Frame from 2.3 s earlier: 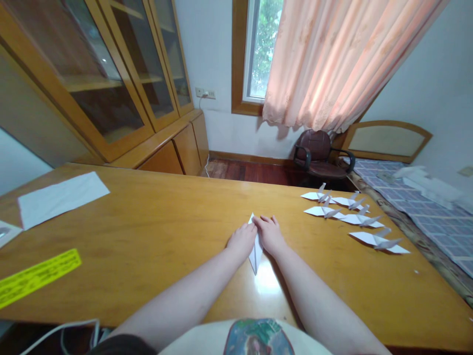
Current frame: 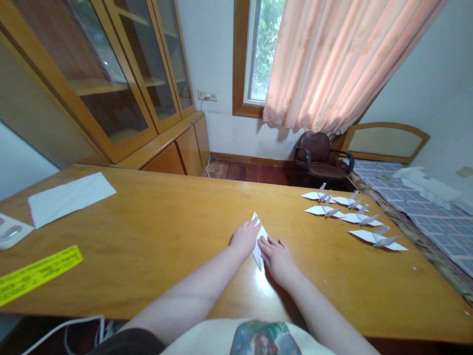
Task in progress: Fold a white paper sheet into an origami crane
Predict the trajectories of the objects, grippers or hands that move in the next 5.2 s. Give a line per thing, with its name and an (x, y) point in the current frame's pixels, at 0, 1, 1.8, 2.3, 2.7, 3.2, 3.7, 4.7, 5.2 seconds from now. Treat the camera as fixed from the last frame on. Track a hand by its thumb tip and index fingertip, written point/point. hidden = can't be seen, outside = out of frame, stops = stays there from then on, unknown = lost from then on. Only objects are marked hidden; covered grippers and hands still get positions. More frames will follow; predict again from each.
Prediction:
right hand: (264, 254)/(257, 241) (266, 234)/(271, 236) (260, 248)/(259, 230) (258, 257)/(260, 236) (255, 259)/(260, 236) (252, 283)/(255, 259) (264, 243)/(264, 230) (262, 234)/(258, 226) (260, 227)/(257, 217)

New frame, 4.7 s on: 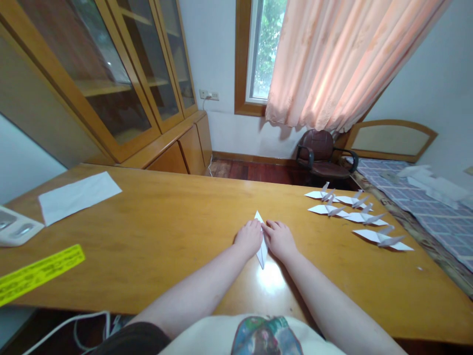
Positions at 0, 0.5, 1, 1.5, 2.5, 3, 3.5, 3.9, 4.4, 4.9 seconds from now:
left hand: (262, 232)/(261, 225) (261, 232)/(261, 223) (261, 230)/(257, 212) (260, 230)/(254, 208) (260, 222)/(259, 227) stops

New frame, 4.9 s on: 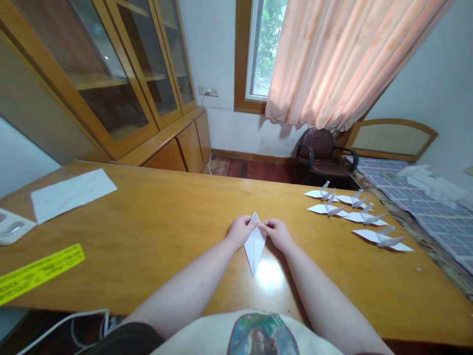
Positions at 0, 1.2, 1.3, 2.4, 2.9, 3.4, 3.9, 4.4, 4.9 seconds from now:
white folded origami paper: (255, 242) (258, 228) (258, 228) (262, 230) (261, 230) (261, 229) (261, 228) (259, 227) (255, 231)
left hand: (258, 221)/(256, 226) (251, 223)/(250, 213) (251, 225)/(250, 218) (256, 230)/(257, 228) (258, 228)/(257, 221) (257, 229)/(258, 225) (260, 235)/(258, 222) (259, 235)/(251, 210) (254, 227)/(254, 212)
right hand: (259, 225)/(261, 229) (265, 224)/(264, 220) (265, 225)/(265, 220) (264, 226)/(260, 225) (266, 227)/(262, 221) (265, 226)/(262, 216) (264, 232)/(262, 216) (264, 236)/(261, 223) (261, 230)/(256, 224)

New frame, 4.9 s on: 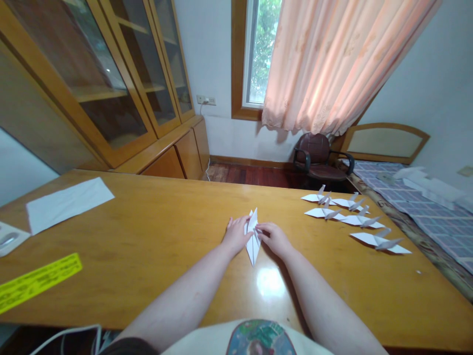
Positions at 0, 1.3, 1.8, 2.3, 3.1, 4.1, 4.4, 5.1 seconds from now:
white folded origami paper: (253, 237) (256, 230) (259, 229) (253, 226) stops
left hand: (252, 233)/(252, 218) (254, 225)/(247, 209) (257, 227)/(256, 225) (238, 211)/(246, 211) (251, 240)/(253, 231) (246, 230)/(246, 216) (244, 229)/(249, 218) (241, 227)/(249, 227)

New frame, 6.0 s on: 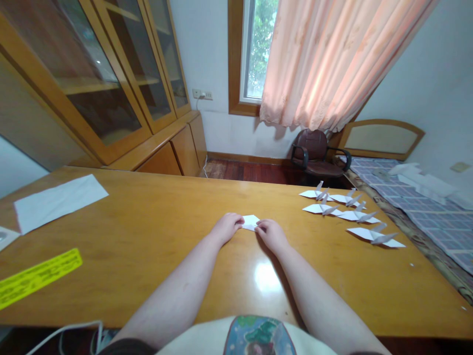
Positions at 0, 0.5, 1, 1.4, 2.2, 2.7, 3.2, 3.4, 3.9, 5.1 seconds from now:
left hand: (242, 225)/(244, 225) (252, 231)/(253, 232) (247, 228)/(247, 218) (247, 231)/(254, 222) (250, 227)/(251, 227) (248, 225)/(248, 225) (252, 231)/(256, 223) (258, 239)/(256, 221) (260, 241)/(256, 220) (248, 226)/(246, 225)
right hand: (256, 228)/(254, 230) (258, 228)/(256, 230) (252, 232)/(248, 232) (258, 229)/(251, 222) (255, 227)/(252, 223) (256, 225)/(254, 224) (257, 224)/(259, 216) (259, 222)/(264, 212) (259, 225)/(256, 212) (252, 229)/(249, 224)

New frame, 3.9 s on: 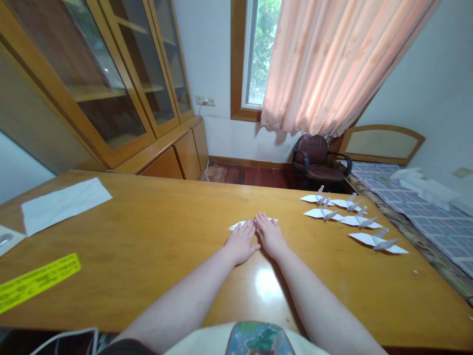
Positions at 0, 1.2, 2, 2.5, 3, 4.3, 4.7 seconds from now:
left hand: (261, 246)/(257, 225) (250, 230)/(248, 229) (251, 234)/(252, 233) (254, 240)/(251, 239) (254, 242)/(251, 238) (251, 236)/(249, 238) (250, 233)/(249, 237)
right hand: (260, 229)/(257, 216) (254, 233)/(251, 228) (254, 233)/(254, 235) (255, 239)/(253, 240) (255, 239)/(251, 233) (256, 237)/(252, 233) (257, 232)/(252, 233)

